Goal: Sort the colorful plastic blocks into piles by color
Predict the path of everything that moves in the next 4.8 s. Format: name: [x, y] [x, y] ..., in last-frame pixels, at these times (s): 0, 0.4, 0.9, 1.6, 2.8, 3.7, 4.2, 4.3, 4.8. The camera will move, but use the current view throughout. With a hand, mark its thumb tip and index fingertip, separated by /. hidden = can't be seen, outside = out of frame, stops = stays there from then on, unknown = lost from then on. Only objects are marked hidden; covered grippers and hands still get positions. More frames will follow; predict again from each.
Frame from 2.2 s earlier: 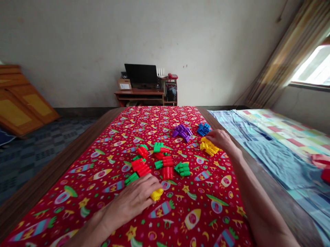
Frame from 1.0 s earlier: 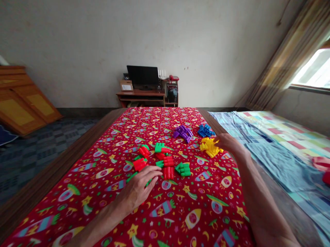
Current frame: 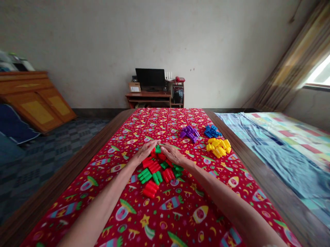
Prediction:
green plastic block: [159, 149] [153, 159] [147, 148] [185, 150] [191, 149] stops
green plastic block: hidden hidden [155, 164] [157, 163] [159, 153] [176, 154] stops
green plastic block: hidden hidden [163, 166] [163, 166] hidden [174, 165] [186, 152] [185, 155] [185, 155]
green plastic block: [178, 169] [178, 177] [181, 174] [181, 174] [181, 174] [181, 174] [181, 174] [181, 174] [173, 174]
green plastic block: [164, 165] [165, 174] [162, 181] stops
green plastic block: [157, 178] [160, 186] stops
green plastic block: [145, 176] [136, 186] stops
red plastic block: [162, 157] hidden hidden hidden [162, 166] stops
red plastic block: [168, 175] [171, 183] stops
red plastic block: [155, 167] [149, 181] [146, 183] stops
red plastic block: [153, 154] [146, 168] [154, 174] stops
red plastic block: [147, 163] [135, 174] stops
left hand: [156, 143]/[160, 144] [153, 155]/[156, 158] [150, 148]/[147, 150] [157, 165]/[161, 158] [164, 156]/[161, 146] [168, 171]/[171, 166] [174, 172]/[177, 165] [172, 172]/[176, 166] [156, 163]/[156, 161]
right hand: [161, 148]/[157, 148] [158, 161]/[158, 157] [160, 162]/[160, 161] [189, 147]/[191, 151] [164, 153]/[165, 159] [175, 170]/[173, 163] [189, 149]/[185, 147] [188, 146]/[185, 144] [177, 177]/[174, 176]

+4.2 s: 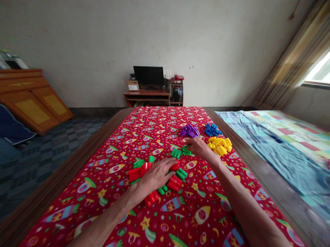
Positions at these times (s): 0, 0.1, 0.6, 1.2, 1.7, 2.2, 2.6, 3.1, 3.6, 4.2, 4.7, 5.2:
green plastic block: [181, 174] [181, 174] [174, 173] [191, 151] hidden hidden hidden hidden hidden hidden hidden hidden
green plastic block: [152, 159] [152, 159] [152, 160] [153, 161] [162, 152] [185, 146] hidden hidden hidden hidden hidden hidden
green plastic block: [139, 163] [139, 163] hidden hidden hidden [141, 163] [152, 156] [185, 141] [184, 146] hidden hidden hidden
green plastic block: [162, 181] [162, 181] [162, 181] [162, 181] [162, 181] [162, 181] [162, 181] [162, 181] [163, 180] [182, 147] [185, 146] hidden
green plastic block: [162, 189] [162, 189] [162, 189] [162, 189] [162, 189] [162, 189] [162, 189] [162, 189] [162, 189] [162, 189] [162, 189] [145, 197]
green plastic block: [135, 183] [135, 183] [135, 183] [135, 183] [135, 183] [135, 183] [135, 183] [135, 183] [135, 183] [135, 183] [135, 190] [135, 194]
left hand: [174, 172]/[178, 165] [173, 172]/[176, 165] [156, 162]/[156, 161] [154, 162]/[158, 156] [162, 154]/[162, 147] [137, 167]/[140, 161] [152, 159]/[152, 154] [157, 171]/[163, 161] [160, 183]/[168, 176] [164, 164]/[164, 162] [142, 193]/[150, 176] [139, 195]/[146, 185]
right hand: [189, 148]/[185, 146] [189, 145]/[185, 143] [177, 177]/[174, 176] [192, 144]/[188, 146] [164, 157]/[165, 161] [193, 145]/[190, 147] [168, 157]/[166, 153] [189, 142]/[186, 141] [189, 139]/[188, 144] [179, 148]/[178, 148] [182, 146]/[180, 148] [158, 192]/[156, 193]

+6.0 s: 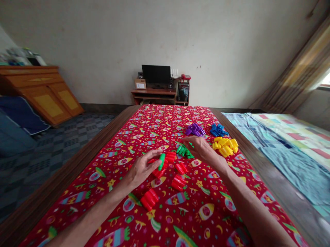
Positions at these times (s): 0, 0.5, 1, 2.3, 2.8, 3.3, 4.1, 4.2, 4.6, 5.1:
green plastic block: [161, 161] [199, 145] [202, 153] hidden hidden hidden hidden hidden hidden hidden
red plastic block: [171, 158] [171, 158] [171, 158] [158, 159] [164, 168] [207, 169] [229, 171] stops
red plastic block: [181, 167] [181, 167] [181, 167] hidden [171, 178] [173, 180] [177, 177] [178, 176] [212, 167] [218, 164]
red plastic block: [158, 172] [158, 172] [158, 172] [154, 180] [153, 186] stops
red plastic block: [162, 165] [162, 165] [162, 165] hidden [158, 178] [162, 180] stops
left hand: [161, 161]/[163, 152] [165, 153]/[168, 153] [153, 153]/[155, 150] [154, 159]/[158, 149] [156, 158]/[163, 150] [162, 168]/[166, 153] [160, 165]/[166, 152] stops
right hand: [187, 147]/[181, 147] [205, 141]/[203, 144] [204, 140]/[205, 143] [162, 177]/[157, 160] [168, 170]/[162, 160] [206, 171]/[205, 163] [176, 196]/[172, 183] [183, 190]/[179, 185] [215, 171]/[213, 173] [196, 178]/[196, 179]

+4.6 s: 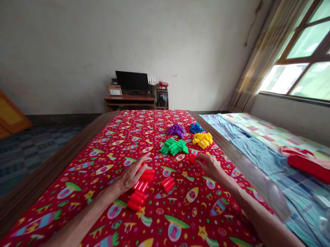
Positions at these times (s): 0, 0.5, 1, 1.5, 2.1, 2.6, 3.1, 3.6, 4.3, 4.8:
red plastic block: [137, 200] [137, 200] [137, 200] [137, 200] [137, 200] [137, 200] [134, 200] [196, 160] [197, 160] [199, 160]
red plastic block: [141, 186] [141, 186] [141, 186] [141, 186] [141, 186] [141, 186] [138, 186] [178, 173] [178, 173] [190, 168]
red plastic block: hidden hidden hidden hidden hidden hidden hidden [174, 164] [174, 164] [180, 160]
red plastic block: hidden hidden hidden hidden hidden hidden [141, 168] [151, 173] stops
left hand: [146, 166]/[150, 155] [145, 166]/[151, 155] [144, 167]/[149, 157] [144, 167]/[149, 157] [144, 168]/[150, 159] [143, 169]/[150, 161] [134, 157]/[141, 151] [144, 165]/[149, 160] [144, 167]/[150, 162] [145, 167]/[151, 163]
right hand: [197, 160]/[195, 163] [180, 169]/[181, 170] [177, 178]/[173, 177] [181, 157]/[179, 161] [181, 136]/[181, 133] [180, 132]/[181, 134] [136, 212]/[131, 194] [195, 163]/[188, 158] [187, 167]/[185, 160] [179, 178]/[171, 176]

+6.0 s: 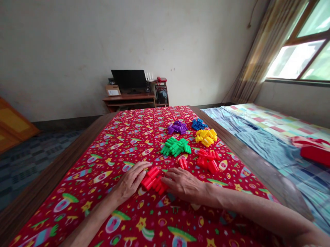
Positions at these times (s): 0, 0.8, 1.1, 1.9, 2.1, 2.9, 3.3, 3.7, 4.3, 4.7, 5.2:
red plastic block: [182, 164] [182, 164] [182, 164] [182, 164] [182, 164] [182, 164] [182, 164] [182, 164] [189, 162] [193, 161] [197, 160]
red plastic block: [160, 186] [215, 168] [214, 169] [214, 169] [214, 169] [214, 169] [214, 169] hidden hidden hidden hidden
red plastic block: [148, 182] [148, 178] [159, 181] [167, 187] [167, 186] [169, 180] [203, 176] [203, 176] [205, 174] [207, 173] [208, 171]
red plastic block: [154, 172] [152, 170] [168, 178] [180, 178] [201, 153] [207, 154] [207, 154] hidden hidden hidden hidden
left hand: [144, 172]/[152, 166] [152, 183]/[154, 165] [159, 184]/[157, 164] [169, 192]/[167, 183] [167, 191]/[166, 184] [162, 183]/[161, 172] [162, 185]/[167, 181] [161, 185]/[167, 182] [161, 186]/[168, 185] stops
right hand: [165, 191]/[161, 184] [213, 157]/[210, 156] [177, 182]/[171, 176] [181, 184]/[174, 178] [201, 169]/[194, 164] [175, 185]/[171, 183] [220, 162]/[223, 165] [194, 166]/[194, 166] [193, 178]/[187, 177] [199, 175]/[191, 171] [210, 157]/[206, 148]

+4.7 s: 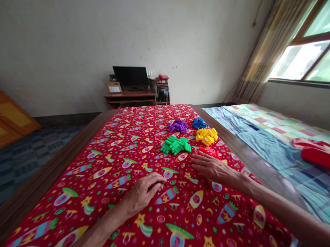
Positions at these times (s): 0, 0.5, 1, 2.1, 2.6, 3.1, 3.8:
left hand: [160, 184]/[167, 184] [160, 183]/[167, 185] [159, 183]/[166, 185] [142, 168]/[147, 169] stops
right hand: [198, 173]/[190, 170] [210, 156]/[206, 147] [204, 156]/[197, 150] [150, 183]/[145, 176] stops

